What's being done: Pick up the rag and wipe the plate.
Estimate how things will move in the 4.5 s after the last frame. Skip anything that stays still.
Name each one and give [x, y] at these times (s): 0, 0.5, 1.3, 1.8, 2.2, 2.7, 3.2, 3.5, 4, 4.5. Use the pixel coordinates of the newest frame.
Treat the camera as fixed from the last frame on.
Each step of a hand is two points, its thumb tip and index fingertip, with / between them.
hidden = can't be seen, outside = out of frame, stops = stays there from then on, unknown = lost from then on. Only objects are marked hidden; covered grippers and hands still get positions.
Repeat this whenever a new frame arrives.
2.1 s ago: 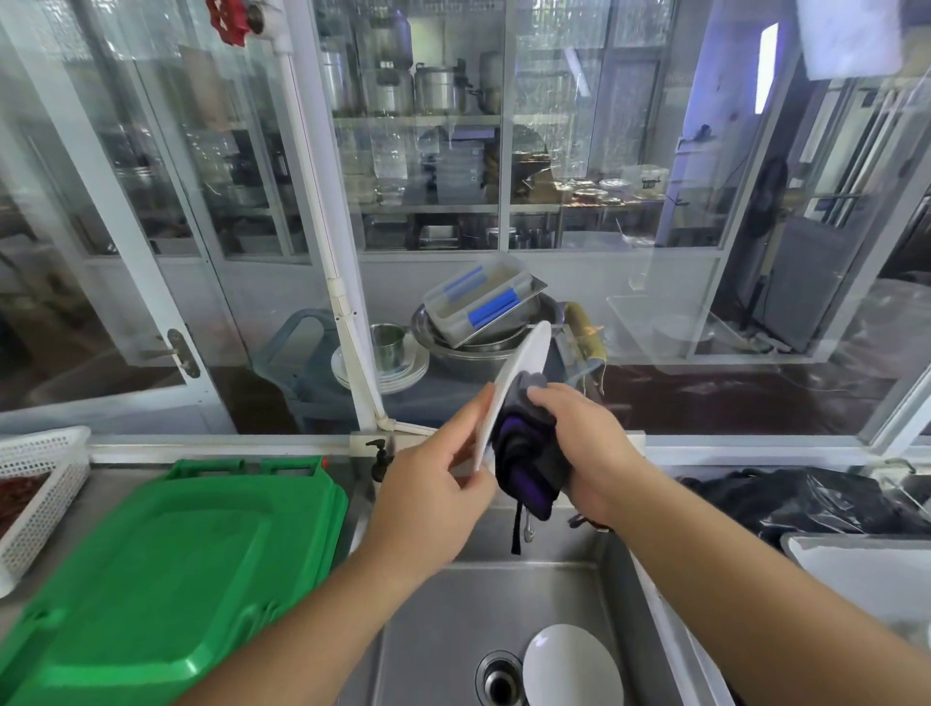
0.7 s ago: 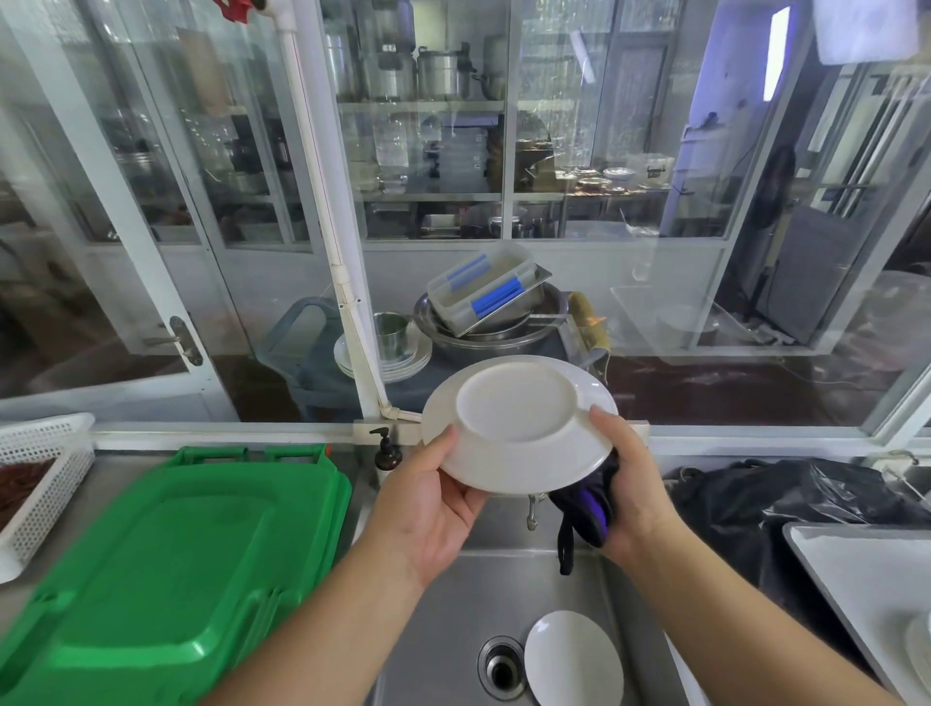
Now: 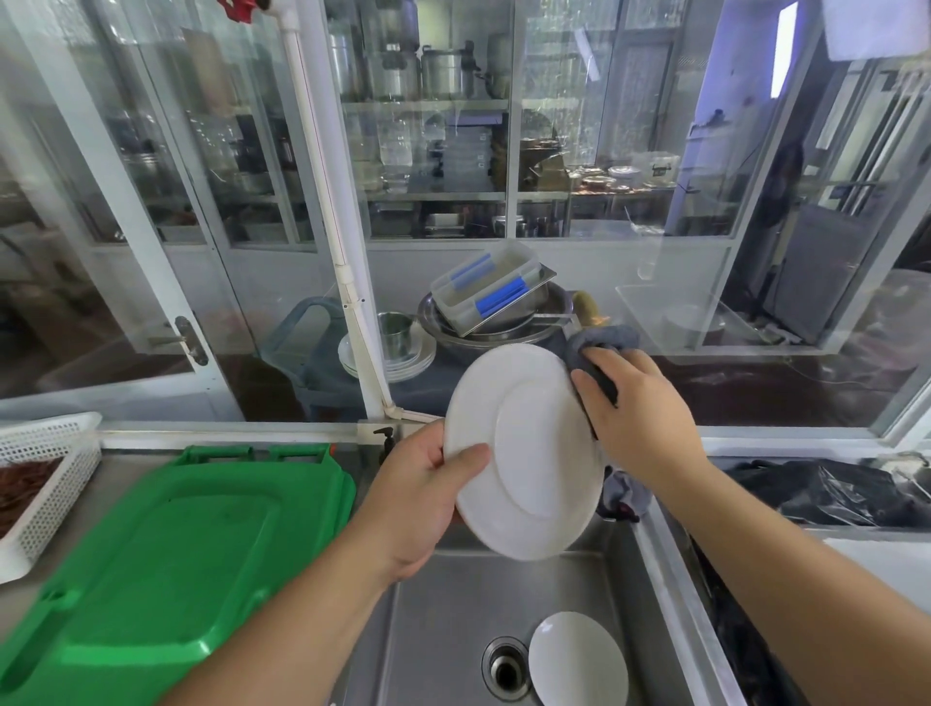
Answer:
white round plate: [524, 451] [534, 482] [540, 464] [517, 419] [523, 428] [508, 428] [503, 385] [511, 428] [486, 381] [506, 432]
dark gray and purple rag: [601, 371] [507, 340] [606, 423] [598, 437] [607, 443] [594, 430] [578, 436] [599, 410] [557, 447] [597, 426]
left hand: [489, 450]/[496, 434] [511, 455]/[520, 444] [500, 416]/[513, 421] [496, 403]/[503, 387] [504, 419]/[492, 391] [472, 402]/[492, 397] [507, 414]/[487, 366] [469, 392]/[476, 383] [476, 384]/[466, 360] [466, 390]/[479, 386]
right hand: [579, 371]/[583, 348] [495, 378]/[491, 354] [573, 356]/[564, 359] [588, 390]/[576, 386] [588, 406]/[584, 396] [575, 383]/[567, 362] [563, 403]/[562, 393] [579, 385]/[573, 357] [548, 410]/[546, 408] [578, 409]/[572, 382]

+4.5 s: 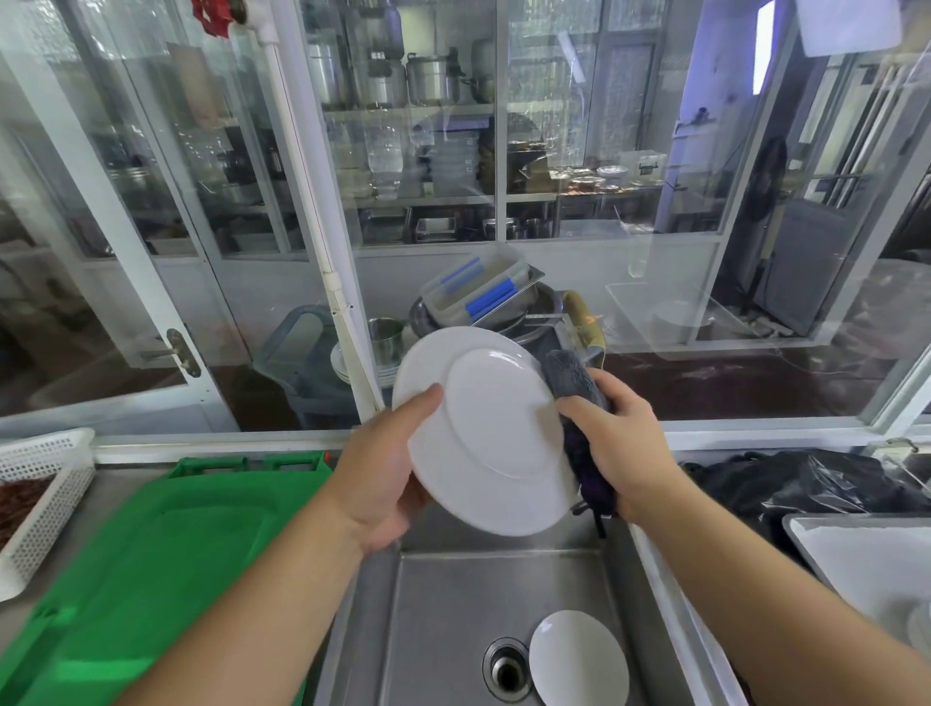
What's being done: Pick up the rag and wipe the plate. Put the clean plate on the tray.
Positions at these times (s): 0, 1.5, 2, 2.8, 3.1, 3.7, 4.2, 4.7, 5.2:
white round plate: [487, 431] [468, 423] [463, 426] [478, 445] [459, 421] [498, 425] [509, 453] [550, 478] [615, 522]
dark gray and purple rag: [579, 422] [505, 411] [536, 432] [543, 422] [530, 481] [568, 459] [598, 509] [659, 544] [733, 544]
left hand: [446, 391]/[461, 386] [466, 419]/[480, 402] [444, 418]/[451, 402] [453, 442]/[468, 428] [453, 439]/[468, 439] [487, 486]/[513, 429] [506, 523]/[536, 459] [457, 466]/[473, 460] [525, 514]/[539, 504]
right hand: [560, 406]/[554, 379] [489, 424]/[493, 425] [520, 429]/[519, 421] [533, 364]/[538, 400] [529, 418]/[519, 449] [546, 398]/[515, 429] [572, 445]/[543, 439] [628, 475]/[595, 466] [698, 522]/[694, 502]

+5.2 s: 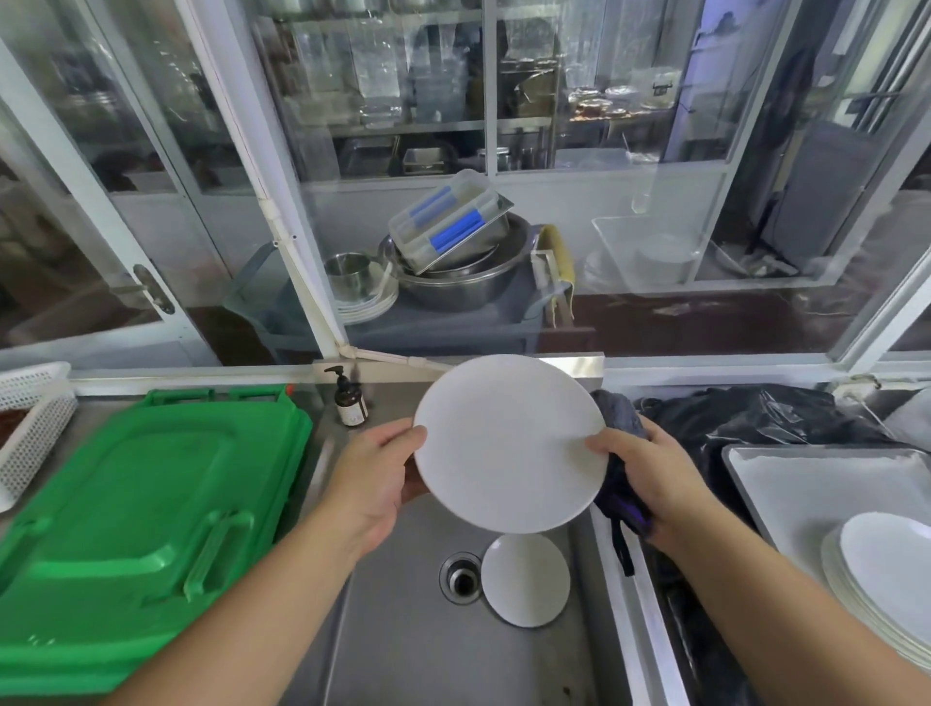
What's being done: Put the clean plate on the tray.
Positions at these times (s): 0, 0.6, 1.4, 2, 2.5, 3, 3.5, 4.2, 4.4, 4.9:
white round plate: [511, 443] [647, 561] outside outside outside outside [913, 600] [881, 589] [877, 592] [885, 585]
dark gray and purple rag: [620, 463] [815, 652] hidden hidden outside outside outside outside outside outside
left hand: [424, 434]/[438, 426] [549, 514]/[562, 503] outside outside outside outside [885, 596]/[888, 579] [854, 568]/[856, 561] stops
right hand: [590, 442]/[591, 424] [758, 635]/[774, 605] unknown

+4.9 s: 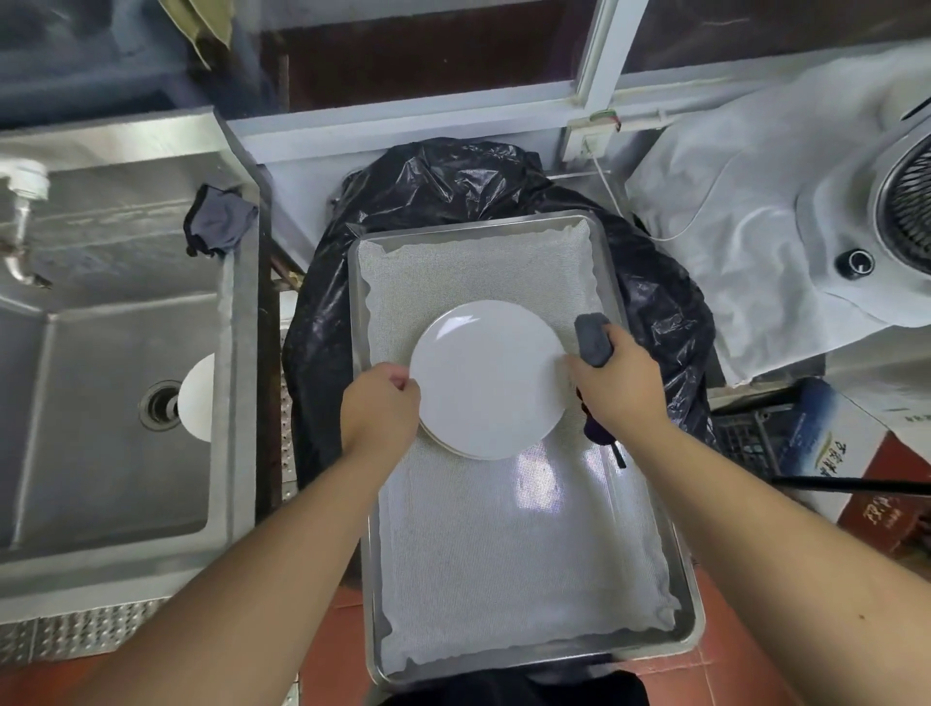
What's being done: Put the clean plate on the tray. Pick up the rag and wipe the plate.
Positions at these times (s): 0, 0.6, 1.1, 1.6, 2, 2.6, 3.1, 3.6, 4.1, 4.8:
white round plate: [489, 377] [489, 355] stops
dark gray and purple rag: [594, 361] [592, 424] [549, 489] [327, 587] outside outside outside outside [89, 448] [216, 439]
left hand: [407, 380]/[415, 374] [388, 444]/[392, 467] [394, 576]/[374, 550] outside outside outside outside outside outside/[1, 459] [135, 443]/[146, 439]
right hand: [574, 359]/[585, 349] [569, 399]/[581, 422] [527, 486]/[535, 483] [293, 617]/[302, 559] outside outside outside outside [82, 447]/[88, 450] [201, 433]/[231, 426]

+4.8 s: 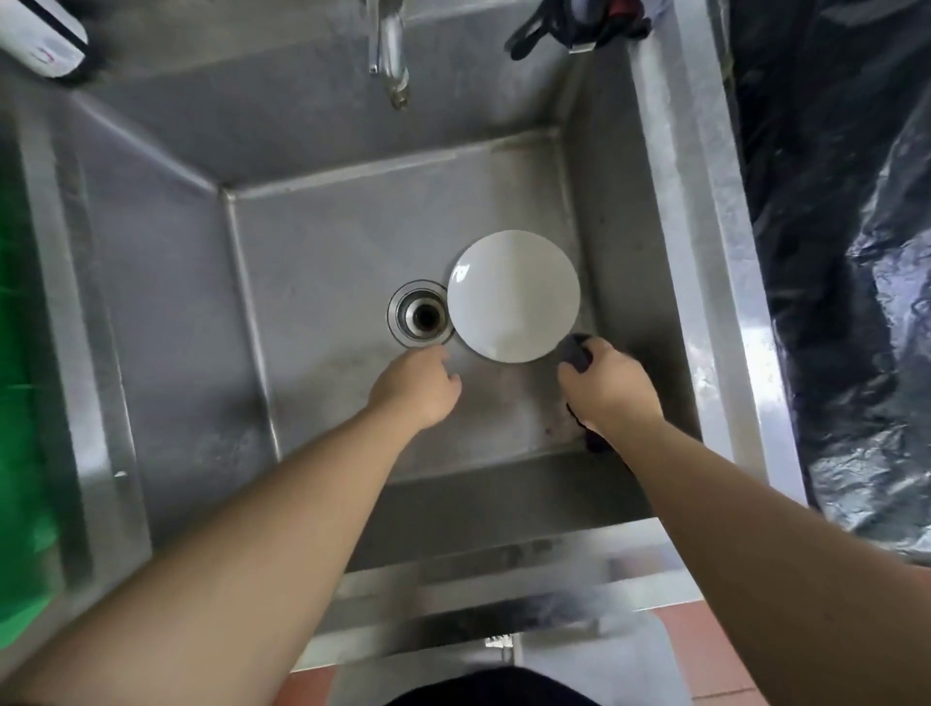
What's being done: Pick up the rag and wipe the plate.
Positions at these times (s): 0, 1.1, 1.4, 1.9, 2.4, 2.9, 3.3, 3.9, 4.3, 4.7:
white round plate: [514, 296] [506, 295] [458, 330] [357, 379] [184, 376] hidden hidden hidden hidden hidden
dark gray and purple rag: [577, 361] [578, 337] [575, 349] [550, 373] [493, 395] hidden hidden hidden hidden hidden
left hand: [451, 372]/[447, 364] [465, 329]/[456, 310] [413, 358]/[409, 326] [322, 418]/[301, 369] [143, 467]/[98, 370] unknown
right hand: [568, 355]/[579, 342] [577, 329]/[581, 336] [565, 340]/[583, 325] [532, 356]/[549, 339] [438, 319]/[426, 314] unknown

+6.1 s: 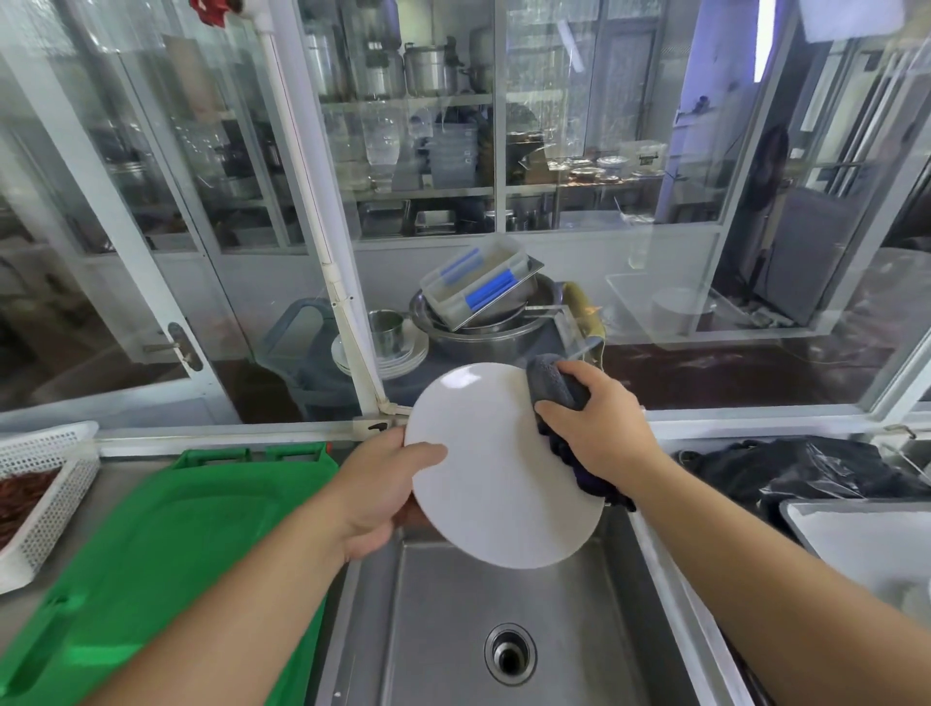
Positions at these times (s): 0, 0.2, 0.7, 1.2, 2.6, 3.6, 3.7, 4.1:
white round plate: [505, 464] [508, 449] [484, 414] [516, 460] [501, 427] [473, 415] [466, 413] [483, 407]
dark gray and purple rag: [559, 403] [560, 387] [558, 434] [578, 410] [581, 385] [547, 374] [546, 397] [507, 431]
left hand: [439, 454]/[455, 444] [451, 451]/[473, 442] [472, 452]/[457, 418] [443, 463]/[461, 445] [457, 469]/[476, 447] [441, 467]/[431, 417] [440, 467]/[428, 414] [464, 471]/[464, 410]
right hand: [543, 402]/[547, 366] [545, 381]/[553, 348] [547, 410]/[571, 385] [559, 414]/[567, 373] [559, 414]/[573, 384] [537, 388]/[537, 369] [533, 416]/[535, 398] [484, 452]/[497, 414]

